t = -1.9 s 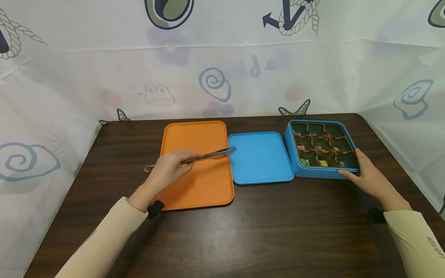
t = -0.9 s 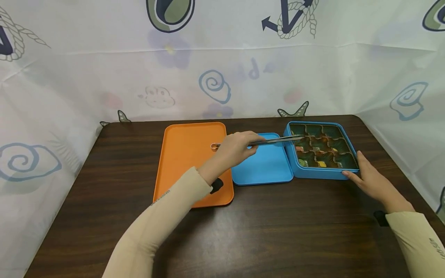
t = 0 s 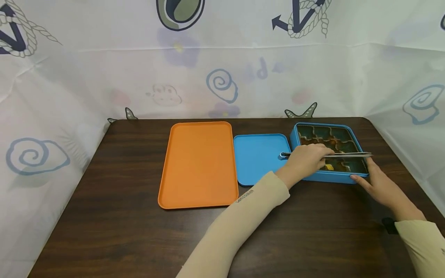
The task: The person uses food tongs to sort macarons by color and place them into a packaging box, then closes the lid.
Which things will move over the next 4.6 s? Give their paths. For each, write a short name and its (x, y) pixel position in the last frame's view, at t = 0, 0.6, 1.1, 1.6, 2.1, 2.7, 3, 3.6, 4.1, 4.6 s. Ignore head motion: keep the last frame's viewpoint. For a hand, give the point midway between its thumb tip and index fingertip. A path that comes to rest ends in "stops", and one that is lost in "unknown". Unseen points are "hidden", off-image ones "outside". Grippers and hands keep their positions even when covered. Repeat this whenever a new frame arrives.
metal food tongs: (327, 156) (332, 159) (330, 160) (320, 152) (288, 126) (187, 122) (149, 131) (119, 155) (118, 161) (118, 164)
left hand: (323, 157) (328, 160) (327, 161) (316, 151) (285, 125) (188, 115) (150, 125) (118, 148) (116, 155) (117, 157)

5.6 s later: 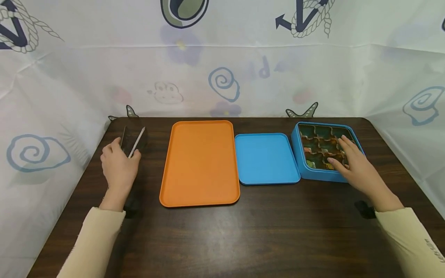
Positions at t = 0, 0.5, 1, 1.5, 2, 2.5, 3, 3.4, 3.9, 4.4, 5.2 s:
blue square box lid: (267, 158) (267, 158) (267, 158) (267, 158) (265, 157) (264, 149) (273, 142) (295, 140) (308, 136) (309, 132) (334, 141)
left hand: (123, 144) (217, 163) (245, 182) (240, 185) (236, 179) (237, 169) (233, 141) (246, 134) (254, 132) (265, 131) (298, 145)
right hand: (327, 148) (291, 160) (279, 170) (280, 172) (273, 176) (279, 172) (296, 162) (313, 147) (324, 142) (338, 133) (361, 138)

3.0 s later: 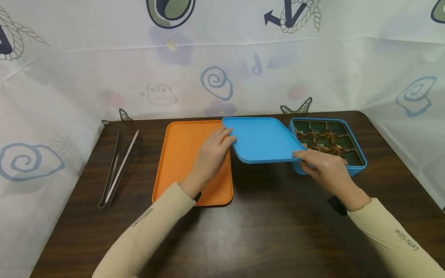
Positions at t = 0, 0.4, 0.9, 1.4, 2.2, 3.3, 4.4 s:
blue square box lid: (264, 140) (286, 137) (299, 132) (301, 128) (328, 136) (326, 139) (324, 140)
left hand: (226, 140) (238, 133) (246, 131) (259, 129) (293, 141) (304, 146) (302, 137)
right hand: (290, 159) (307, 143) (317, 137) (331, 128) (356, 132) (354, 137) (346, 135)

